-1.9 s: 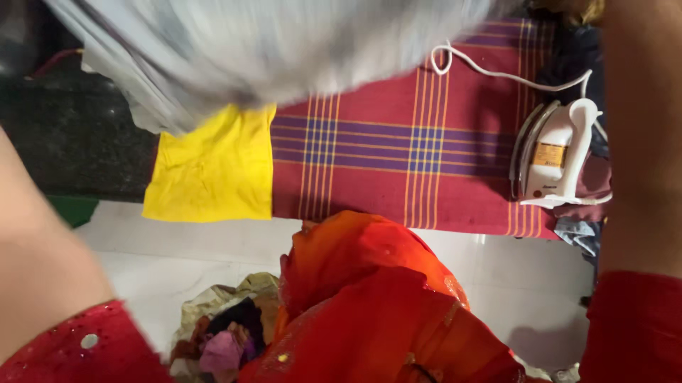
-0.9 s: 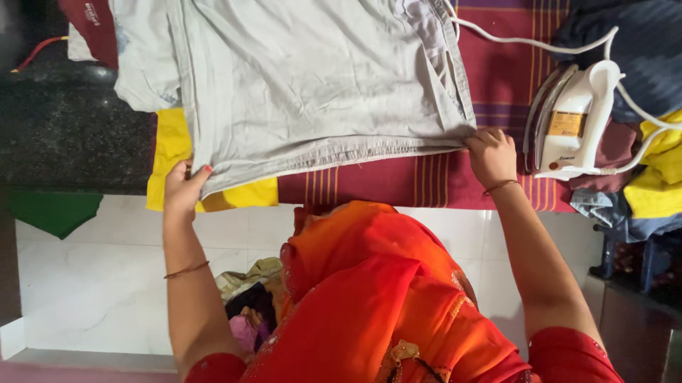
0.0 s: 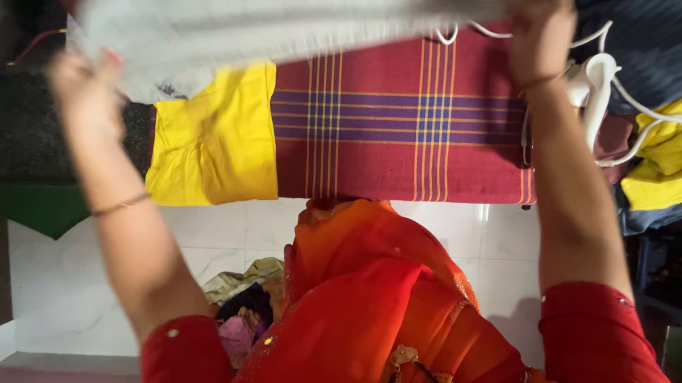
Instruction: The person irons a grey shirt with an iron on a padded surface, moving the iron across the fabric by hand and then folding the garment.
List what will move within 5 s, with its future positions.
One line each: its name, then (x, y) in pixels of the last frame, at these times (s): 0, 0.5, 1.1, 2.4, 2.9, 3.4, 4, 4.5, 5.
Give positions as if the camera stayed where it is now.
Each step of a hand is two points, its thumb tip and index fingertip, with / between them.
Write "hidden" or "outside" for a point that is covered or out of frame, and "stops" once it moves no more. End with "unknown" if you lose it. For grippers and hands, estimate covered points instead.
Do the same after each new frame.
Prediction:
light grey garment: (298, 21) (322, 68) (338, 39) (327, 18) (329, 11) (330, 26) (335, 38) (337, 48) (353, 48)
left hand: (126, 56)/(113, 50) (207, 143)/(184, 132) (385, 38)/(388, 35) outside outside outside (275, 99)/(259, 85) (229, 119)/(220, 117) (256, 102)/(250, 90)
right hand: (525, 37)/(508, 29) (476, 124)/(468, 106) (463, 109)/(467, 99) (462, 125)/(470, 111) (468, 118)/(474, 109) (487, 104)/(497, 89) outside unknown

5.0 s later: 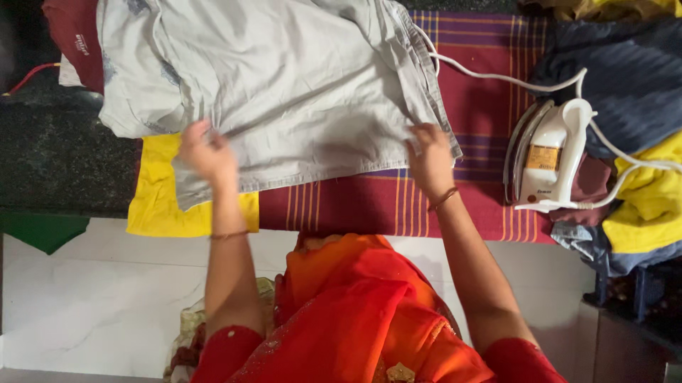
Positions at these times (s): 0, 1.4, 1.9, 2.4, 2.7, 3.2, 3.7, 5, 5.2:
light grey garment: (304, 85) (280, 78) (286, 83) (291, 97) (299, 97) (291, 90) stops
white electric iron: (549, 155) (549, 155) (549, 155) (549, 155) (549, 155) (534, 149) (443, 161) (389, 100) (383, 97)
left hand: (215, 134)/(208, 123) (260, 118)/(252, 113) (243, 108)/(236, 107) (270, 186)/(267, 175) (266, 185)/(267, 183) (384, 155)/(387, 141) (344, 175)/(351, 157) (282, 134)/(260, 111) (284, 130)/(266, 107)
right hand: (404, 147)/(403, 131) (437, 133)/(437, 126) (446, 136)/(446, 131) (449, 139)/(449, 132) (464, 132)/(477, 128) (544, 119)/(569, 127) (442, 160)/(456, 137) (372, 93)/(397, 86) (371, 79)/(396, 71)

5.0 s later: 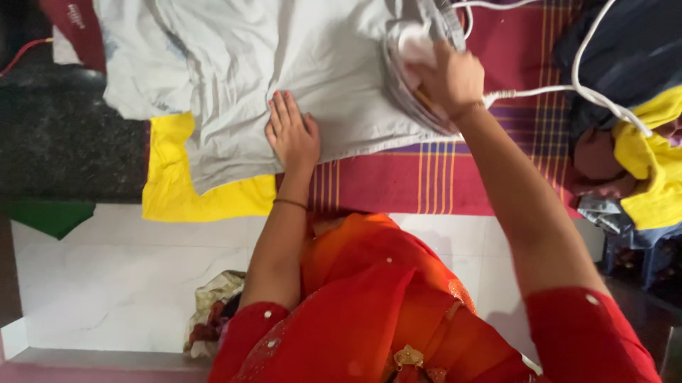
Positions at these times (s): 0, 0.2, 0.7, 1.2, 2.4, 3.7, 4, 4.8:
white electric iron: (426, 80) (419, 76) (426, 125) (413, 124) (400, 116) (487, 129) (472, 117) (419, 118)
left hand: (308, 119)/(285, 95) (309, 115)/(290, 90) (314, 133)/(293, 108) (309, 125)/(293, 100) (308, 131)/(305, 107) (315, 132)/(315, 107) (319, 136)/(319, 109) (315, 134)/(308, 108)
right hand: (407, 72)/(434, 64) (405, 57)/(432, 48) (412, 128)/(433, 110) (400, 119)/(421, 104) (386, 97)/(416, 99) (481, 100)/(506, 107) (457, 103)/(485, 101) (403, 115)/(426, 96)

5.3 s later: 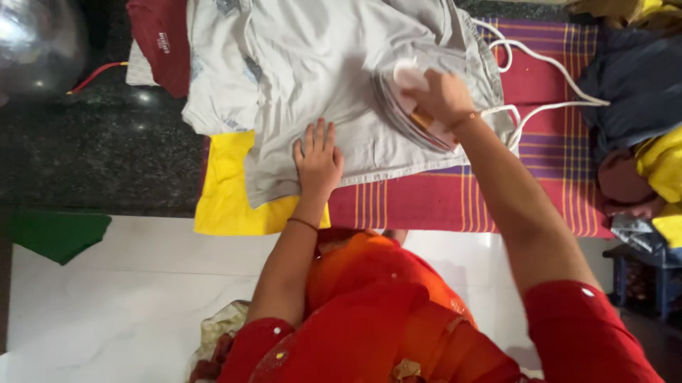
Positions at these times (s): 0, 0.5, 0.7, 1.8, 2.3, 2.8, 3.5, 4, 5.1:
light grey garment: (368, 85) (368, 85) (368, 85) (368, 85) (368, 85) (368, 85) (368, 85) (368, 85) (413, 97)
white electric iron: (419, 103) (399, 115) (395, 102) (413, 151) (453, 87) (495, 148) (559, 143) (608, 108) (608, 108)
left hand: (333, 147)/(329, 122) (328, 151)/(322, 127) (323, 148)/(317, 124) (322, 155)/(312, 129) (325, 151)/(318, 125) (328, 148)/(319, 123) (325, 147)/(318, 122) (350, 175)/(351, 150) (391, 216)/(404, 200)
right hand: (403, 91)/(425, 86) (384, 109)/(407, 98) (377, 84)/(402, 79) (394, 133)/(420, 135) (440, 61)/(467, 66) (483, 122)/(509, 128) (553, 122)/(580, 133) (549, 116)/(583, 91) (575, 111)/(582, 97)

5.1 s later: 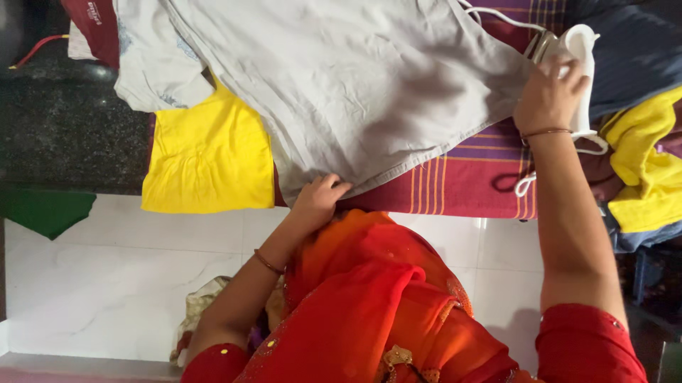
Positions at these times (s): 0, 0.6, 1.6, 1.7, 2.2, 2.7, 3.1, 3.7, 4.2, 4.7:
light grey garment: (357, 74) (355, 86) (321, 104) stops
white electric iron: (559, 83) (556, 100) (368, 131) (352, 131) (360, 115) (357, 127) (354, 128) (350, 132) (365, 185) (330, 122)
left hand: (336, 202)/(350, 185) (286, 149)/(263, 143) (315, 177)/(300, 148) (323, 187)/(309, 155) (328, 188)/(293, 154) (324, 198)/(285, 165) (323, 211)/(320, 196) (325, 212)/(322, 202) (319, 231)/(318, 225) (285, 194)/(273, 173)
right hand: (530, 88)/(537, 73) (557, 73)/(582, 79) (361, 121)/(379, 107) (342, 118)/(363, 102) (346, 102)/(368, 84) (347, 123)/(370, 103) (345, 123)/(359, 100) (335, 129)/(356, 109) (368, 193)/(369, 169) (314, 111)/(343, 99)

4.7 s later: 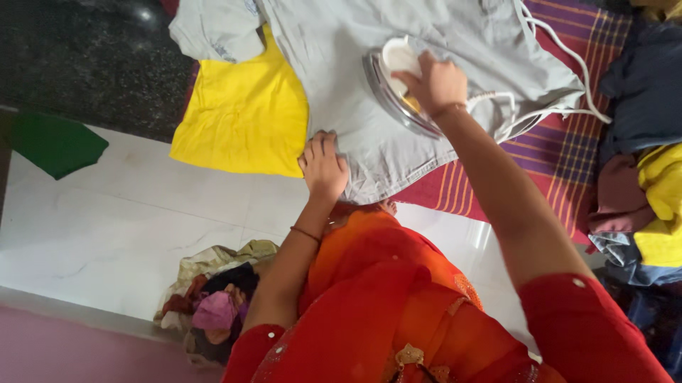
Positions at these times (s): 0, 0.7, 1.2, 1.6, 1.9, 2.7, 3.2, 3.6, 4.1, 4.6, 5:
white electric iron: (408, 88) (404, 141) (376, 103) (392, 148) (365, 93) (398, 139) (426, 58) (458, 131) (457, 86) (490, 136) (540, 134)
left hand: (339, 157)/(332, 133) (338, 162)/(328, 136) (339, 162)/(323, 138) (355, 195)/(347, 180) (344, 186)/(336, 172) (323, 94)/(319, 72) (326, 95)/(320, 70) (332, 93)/(326, 70) (376, 110)/(364, 81) (377, 112)/(366, 84) (391, 133)/(379, 99)
right hand: (392, 76)/(422, 70) (400, 151)/(409, 130) (363, 104)/(378, 83) (388, 156)/(391, 134) (349, 98)/(368, 74) (393, 150)/(400, 127) (412, 35)/(441, 33) (447, 110)/(474, 114) (450, 68)/(477, 73) (481, 118)/(508, 123) (540, 109)/(568, 124)

